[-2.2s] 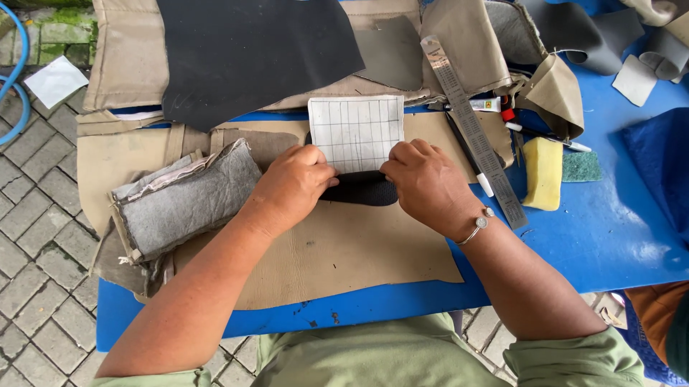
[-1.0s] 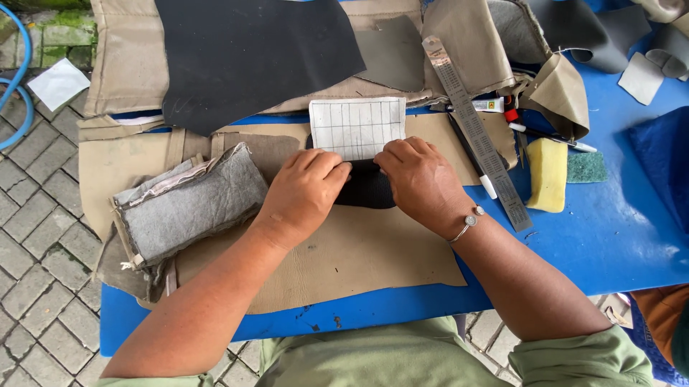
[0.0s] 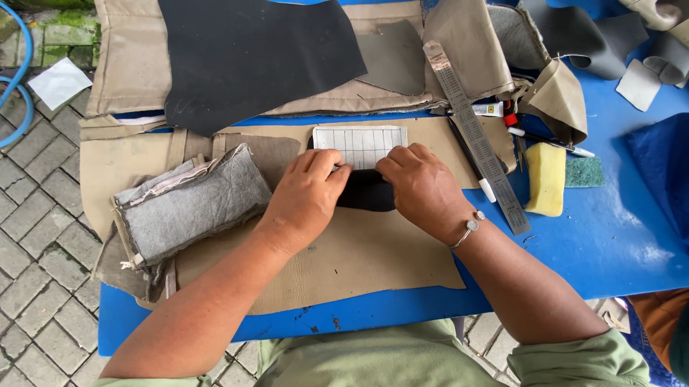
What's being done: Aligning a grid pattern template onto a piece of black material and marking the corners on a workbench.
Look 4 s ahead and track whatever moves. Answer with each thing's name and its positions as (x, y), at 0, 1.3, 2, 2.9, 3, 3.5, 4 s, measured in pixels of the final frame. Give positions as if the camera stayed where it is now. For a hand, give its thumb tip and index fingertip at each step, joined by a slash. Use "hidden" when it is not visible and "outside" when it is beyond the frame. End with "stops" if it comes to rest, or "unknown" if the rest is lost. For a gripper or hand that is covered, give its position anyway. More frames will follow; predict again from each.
white grid-lined sheet with black backing: (361, 153) (359, 145) (363, 143) (364, 155) (364, 156) (356, 164) (361, 167)
left hand: (339, 178)/(344, 173) (358, 201)/(355, 193) (343, 178)/(342, 168) (345, 189)/(347, 187) (350, 189)/(346, 188) (345, 181)/(334, 146) (338, 174)/(336, 143)
right hand: (386, 171)/(382, 174) (392, 161)/(377, 153) (389, 167)/(382, 158) (379, 202)/(376, 176) (380, 199)/(380, 186) (394, 194)/(381, 188) (370, 211)/(376, 203)

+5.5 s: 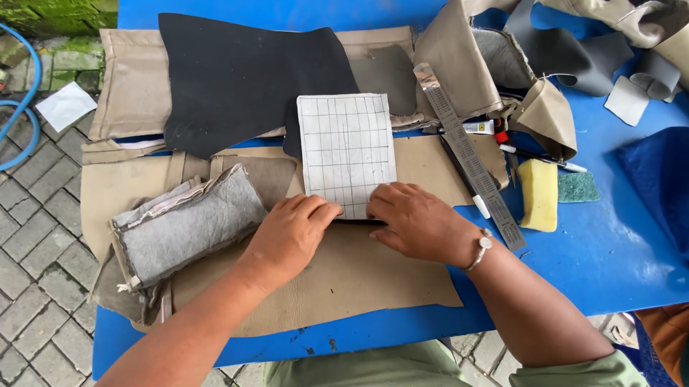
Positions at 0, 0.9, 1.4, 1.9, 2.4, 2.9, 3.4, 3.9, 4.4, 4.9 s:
left hand: (327, 227)/(332, 217) (331, 242)/(324, 240) (329, 227)/(331, 223) (327, 229)/(327, 232) (327, 228)/(325, 229) (321, 222)/(329, 221) (324, 221)/(329, 219) (328, 222)/(325, 220) (329, 216)/(327, 214) (327, 211)/(330, 204)
right hand: (374, 233)/(373, 216) (377, 231)/(383, 225) (378, 221)/(380, 221) (386, 218)/(387, 229) (380, 224)/(385, 227) (380, 211)/(375, 210) (381, 212)/(376, 215) (378, 214)/(379, 215) (375, 212)/(381, 211) (377, 206)/(378, 204)

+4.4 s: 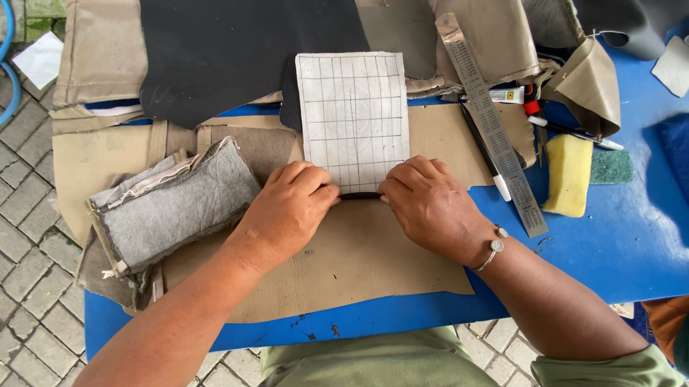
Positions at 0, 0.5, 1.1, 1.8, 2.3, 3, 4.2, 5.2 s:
white grid-lined sheet with black backing: (353, 126) (353, 122) (353, 120) (354, 120) (354, 118) (354, 115) (353, 110) (357, 120)
left hand: (333, 198)/(331, 195) (331, 191)/(335, 184) (342, 195)/(346, 195) (336, 201)/(340, 191) (330, 184)/(337, 185) (327, 183)/(329, 184) (331, 173)/(333, 170) (326, 183)/(331, 180)
right hand: (385, 195)/(391, 192) (386, 187)/(388, 185) (387, 175)/(390, 173) (384, 188)/(387, 184) (389, 177)/(385, 174) (383, 176)/(386, 174) (383, 170)/(384, 161) (383, 177)/(386, 177)

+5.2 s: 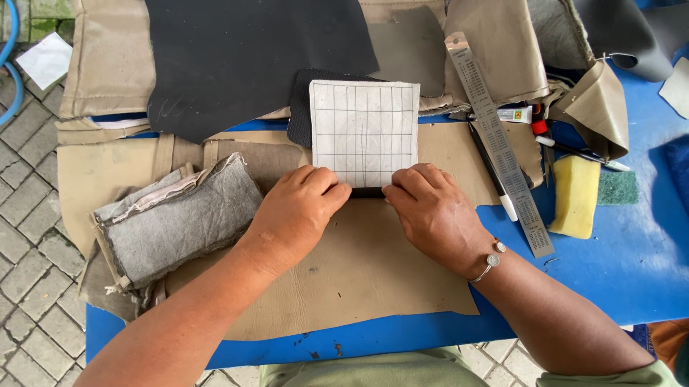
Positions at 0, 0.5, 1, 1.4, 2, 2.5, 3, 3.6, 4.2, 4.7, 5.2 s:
left hand: (332, 199)/(337, 196) (331, 193)/(335, 189) (336, 207)/(336, 204) (340, 191)/(335, 194) (334, 198)/(335, 199) (333, 192)/(335, 191) (333, 195)/(334, 194) (337, 195)/(340, 194) (343, 189)/(347, 188) (350, 204)/(357, 193) (348, 195)/(356, 182)
right hand: (389, 195)/(392, 195) (392, 191)/(391, 187) (394, 201)/(391, 198) (390, 190)/(389, 189) (391, 185)/(389, 185) (391, 186)/(388, 180) (399, 194)/(390, 192) (399, 190)/(389, 188) (397, 186)/(389, 185) (396, 187)/(387, 183) (388, 187)/(384, 174)

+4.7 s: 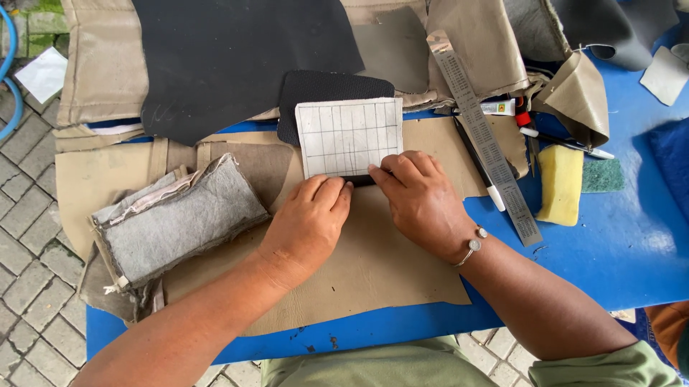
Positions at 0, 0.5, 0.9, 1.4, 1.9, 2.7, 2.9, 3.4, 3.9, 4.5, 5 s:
white grid-lined sheet with black backing: (351, 141) (351, 139) (353, 151) (355, 151) (355, 150) (353, 150) (354, 160) (356, 158) stops
left hand: (342, 199)/(347, 188) (339, 190)/(346, 177) (338, 195)/(344, 189) (339, 189)/(349, 178) (334, 188)/(337, 183) (330, 187)/(338, 178) (326, 201)/(334, 187) (335, 192)/(340, 185) (332, 188)/(338, 182) (321, 180)/(329, 176) (321, 179)/(329, 174)

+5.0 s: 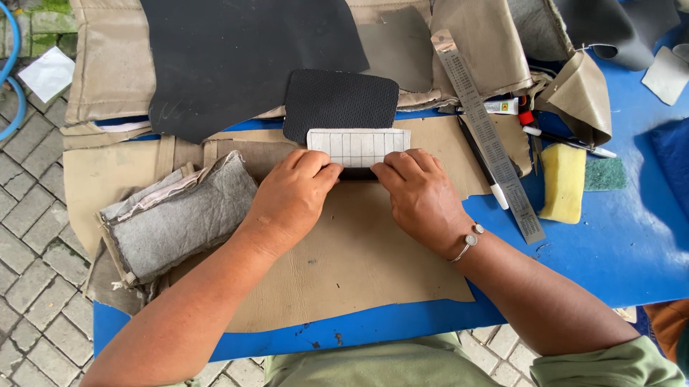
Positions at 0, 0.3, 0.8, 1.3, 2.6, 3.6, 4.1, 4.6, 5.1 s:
white grid-lined sheet with black backing: (358, 154) (359, 154) (358, 150) (358, 171) (358, 169) (357, 162) (356, 160) (360, 175) (360, 167)
left hand: (325, 178)/(333, 173) (332, 173)/(333, 169) (332, 177)/(332, 159) (329, 194)/(329, 193) (333, 181)/(327, 179) (337, 181)/(337, 171) (325, 172)/(334, 159) (330, 181)/(335, 171) (332, 182)/(335, 164)
right hand: (391, 178)/(379, 172) (388, 173)/(379, 167) (383, 174)/(379, 159) (385, 184)/(382, 177) (394, 185)/(379, 164) (381, 177)/(376, 163) (387, 170)/(377, 152) (395, 173)/(379, 164) (388, 171)/(383, 157)

